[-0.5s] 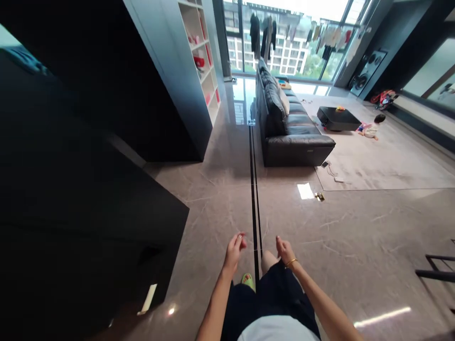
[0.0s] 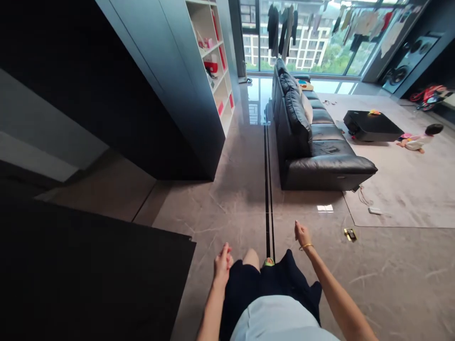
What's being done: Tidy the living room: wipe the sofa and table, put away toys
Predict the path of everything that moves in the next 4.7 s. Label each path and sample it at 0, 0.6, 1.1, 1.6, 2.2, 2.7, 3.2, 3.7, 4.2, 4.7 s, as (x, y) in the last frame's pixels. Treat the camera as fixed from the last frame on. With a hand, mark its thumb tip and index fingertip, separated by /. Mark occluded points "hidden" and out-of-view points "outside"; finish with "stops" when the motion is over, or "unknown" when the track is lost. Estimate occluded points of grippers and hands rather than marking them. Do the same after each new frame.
left hand: (228, 244)/(229, 253) (241, 123)/(240, 130) (237, 95)/(239, 97) (236, 76)/(236, 78) (239, 67)/(239, 69) (246, 56)/(246, 58) (250, 57)/(250, 59) (264, 55)/(264, 57) (280, 54)/(280, 57) (295, 56)/(294, 59)
right hand: (295, 222)/(295, 238) (270, 139)/(272, 148) (253, 93)/(254, 99) (256, 84)/(256, 88) (254, 61)/(254, 65) (260, 60)/(261, 62) (266, 51)/(267, 52) (269, 56)/(270, 58) (283, 56)/(283, 59) (293, 59)/(293, 61)

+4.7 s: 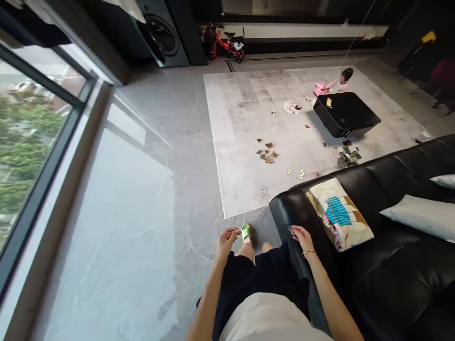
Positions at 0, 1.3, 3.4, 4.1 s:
left hand: (240, 229)/(238, 230) (270, 112)/(270, 119) (260, 156)/(262, 156) (257, 154)/(260, 152)
right hand: (294, 227)/(293, 227) (269, 149)/(272, 153) (265, 157)/(264, 154) (262, 157)/(260, 158)

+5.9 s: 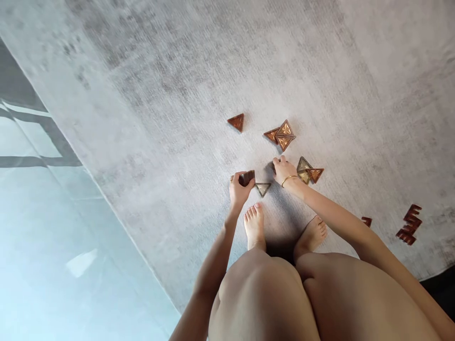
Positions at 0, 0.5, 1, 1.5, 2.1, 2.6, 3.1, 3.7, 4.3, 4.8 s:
stack of triangular magnetic tiles: (274, 168) (286, 176) (282, 183) (283, 188) stops
olive triangular tile bunch: (247, 177) (260, 186) hidden hidden hidden hidden hidden hidden hidden hidden
olive and orange triangular tiles: (309, 171) (309, 171) (309, 171) (305, 176) (308, 171) (314, 169) (313, 154) hidden hidden hidden
amber triangular tile cluster: (281, 135) (281, 135) (281, 135) (281, 135) (281, 135) (281, 135) (287, 139) (305, 162) (298, 172) (294, 170)
left hand: (252, 182)/(247, 177) (264, 192)/(261, 179) (270, 178)/(270, 168) (299, 177)/(310, 165) (293, 174)/(299, 167) (310, 178)/(316, 159) (284, 150)/(284, 136) (306, 167)/(311, 150) (297, 169)/(300, 164) (290, 171)/(296, 170)
right hand: (275, 173)/(274, 163) (281, 184)/(282, 175) (290, 187)/(292, 171) (306, 185)/(303, 166) (315, 173)/(313, 165) (320, 159)/(312, 158) (313, 146)/(315, 147) (309, 153)/(303, 153) (304, 162)/(300, 163) (292, 182)/(289, 167)

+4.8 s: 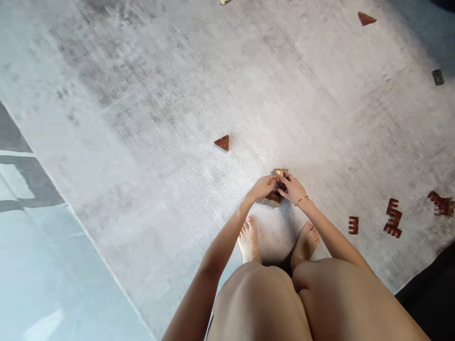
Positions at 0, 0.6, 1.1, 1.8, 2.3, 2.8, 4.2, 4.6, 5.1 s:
stack of triangular magnetic tiles: (269, 199) (269, 199) (269, 199) (269, 199) (269, 199) (267, 195) (340, 175) stops
amber triangular tile cluster: (280, 179) (277, 172) (269, 172) (270, 176) (239, 187) hidden hidden hidden hidden
red-brown triangular tile: (223, 143) (227, 145) (252, 187) hidden hidden hidden hidden hidden hidden
red comb-shaped tile: (353, 225) (353, 225) (353, 225) (353, 225) (353, 225) (353, 225) (401, 222) hidden hidden
bunch of red comb-shaped tiles: (393, 218) (393, 218) (393, 218) (393, 218) (393, 218) (393, 218) (400, 211) (400, 216) (385, 218)
left hand: (276, 180)/(281, 179) (233, 150)/(226, 142) (250, 191)/(254, 191) (272, 181)/(266, 165) (242, 189)/(241, 180) (250, 199)/(252, 186) (375, 211)/(374, 197) (383, 217)/(378, 207) (371, 233)/(393, 208)
right hand: (279, 190)/(275, 177) (281, 171)/(280, 168) (264, 176)/(269, 170) (278, 184)/(278, 176) (290, 192)/(289, 184) (281, 207)/(277, 195) (383, 217)/(384, 212) (403, 218)/(389, 212) (382, 213)/(366, 210)

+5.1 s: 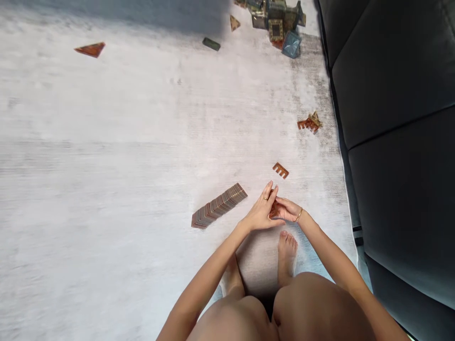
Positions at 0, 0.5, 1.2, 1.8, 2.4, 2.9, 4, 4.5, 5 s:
bunch of red comb-shaped tiles: (274, 208) (281, 169) (275, 202) (267, 214) (271, 210) (311, 130) (301, 120) (277, 165) (274, 166)
red comb-shaped tile: (304, 124) (304, 124) (304, 124) (304, 124) (304, 124) (304, 124) (304, 124) (275, 180) (272, 200)
gold triangular tiles: (314, 120) (314, 120) (314, 120) (314, 120) (314, 120) (314, 120) (314, 120) (277, 163) (273, 169)
left hand: (283, 222)/(276, 184) (261, 194)/(258, 177) (279, 213)/(274, 184) (271, 204)/(278, 209) (278, 222)/(277, 192) (276, 185)/(269, 154) (276, 181)/(269, 150) (276, 175)/(271, 160) (272, 205)/(271, 189)
right hand: (274, 198)/(268, 201) (280, 174)/(279, 166) (278, 197)/(270, 196) (273, 213)/(267, 200) (274, 205)/(268, 206) (304, 136)/(310, 130) (296, 130)/(295, 124) (278, 170)/(279, 163) (271, 167)/(276, 166)

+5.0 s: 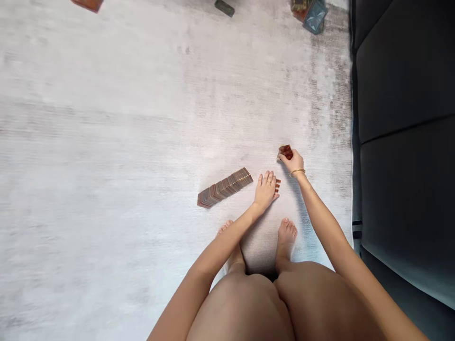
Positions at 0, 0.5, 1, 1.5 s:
bunch of red comb-shaped tiles: (286, 152) (289, 174) (276, 187) (254, 193)
red comb-shaped tile: (277, 188) (267, 175) (268, 178) hidden
gold triangular tiles: (281, 156) (281, 176) (276, 190) (252, 198)
left hand: (277, 192)/(277, 177) (267, 175)/(265, 166) (265, 174)/(266, 176) (243, 187)/(241, 176)
right hand: (280, 154)/(285, 154) (287, 176)/(282, 172) (281, 176)/(277, 182) (252, 184)/(248, 186)

